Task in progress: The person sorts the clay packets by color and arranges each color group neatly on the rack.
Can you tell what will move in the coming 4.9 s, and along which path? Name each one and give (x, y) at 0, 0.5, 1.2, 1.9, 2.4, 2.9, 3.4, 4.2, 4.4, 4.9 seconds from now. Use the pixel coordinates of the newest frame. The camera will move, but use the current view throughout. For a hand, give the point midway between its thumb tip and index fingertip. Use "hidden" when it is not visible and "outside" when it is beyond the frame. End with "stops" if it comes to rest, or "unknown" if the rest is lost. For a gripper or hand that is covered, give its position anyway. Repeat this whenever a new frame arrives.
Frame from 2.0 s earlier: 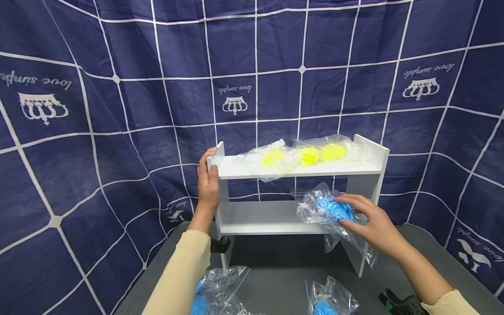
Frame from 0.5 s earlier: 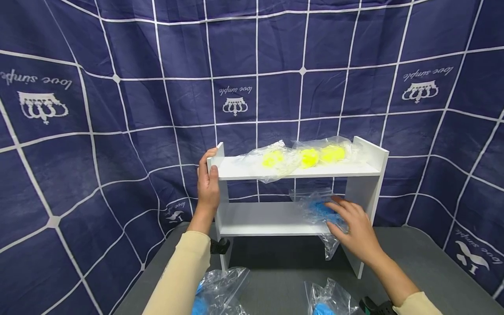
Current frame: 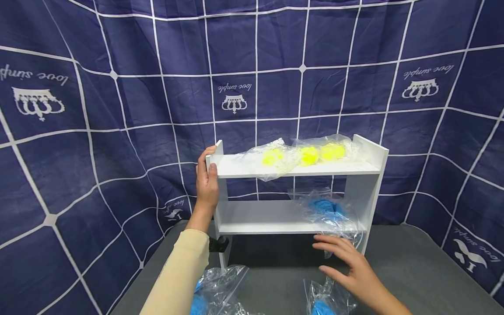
blue clay packet in clear bag: (322, 307) (322, 307) (318, 308) (320, 309) (313, 299) (308, 253) (303, 209) (288, 211) stops
right hand: (317, 260) (318, 307) outside outside (308, 307) (303, 255) (303, 209) (289, 208) (288, 209) (300, 202)

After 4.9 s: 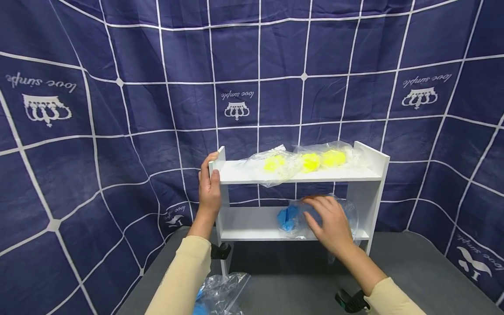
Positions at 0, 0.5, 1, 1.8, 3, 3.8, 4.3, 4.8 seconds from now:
blue clay packet in clear bag: (202, 292) (202, 292) (202, 292) (202, 292) (194, 290) (192, 289) (199, 281) (222, 267)
left hand: (211, 164) (212, 163) (209, 164) (206, 193) (188, 296) (187, 296) (195, 286) (218, 271)
right hand: (303, 208) (366, 158) (374, 154) (372, 156) stops

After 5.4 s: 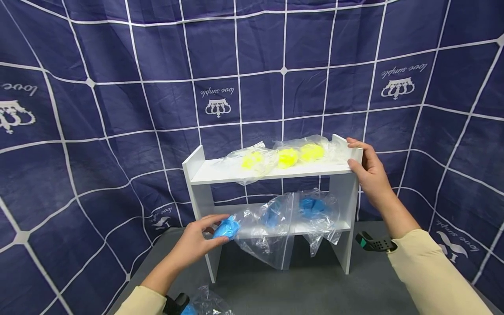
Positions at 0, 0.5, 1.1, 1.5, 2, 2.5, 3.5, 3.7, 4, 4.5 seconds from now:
blue clay packet in clear bag: (227, 229) (240, 216) (241, 218) stops
blue clay packet in clear bag: (189, 311) (189, 311) (189, 311) (189, 311) (189, 311) (189, 311) (188, 310) (192, 309) (206, 299) (225, 250)
left hand: (225, 231) (237, 218) (238, 219) (237, 225) (212, 245) (193, 295) outside outside (206, 303) (224, 249)

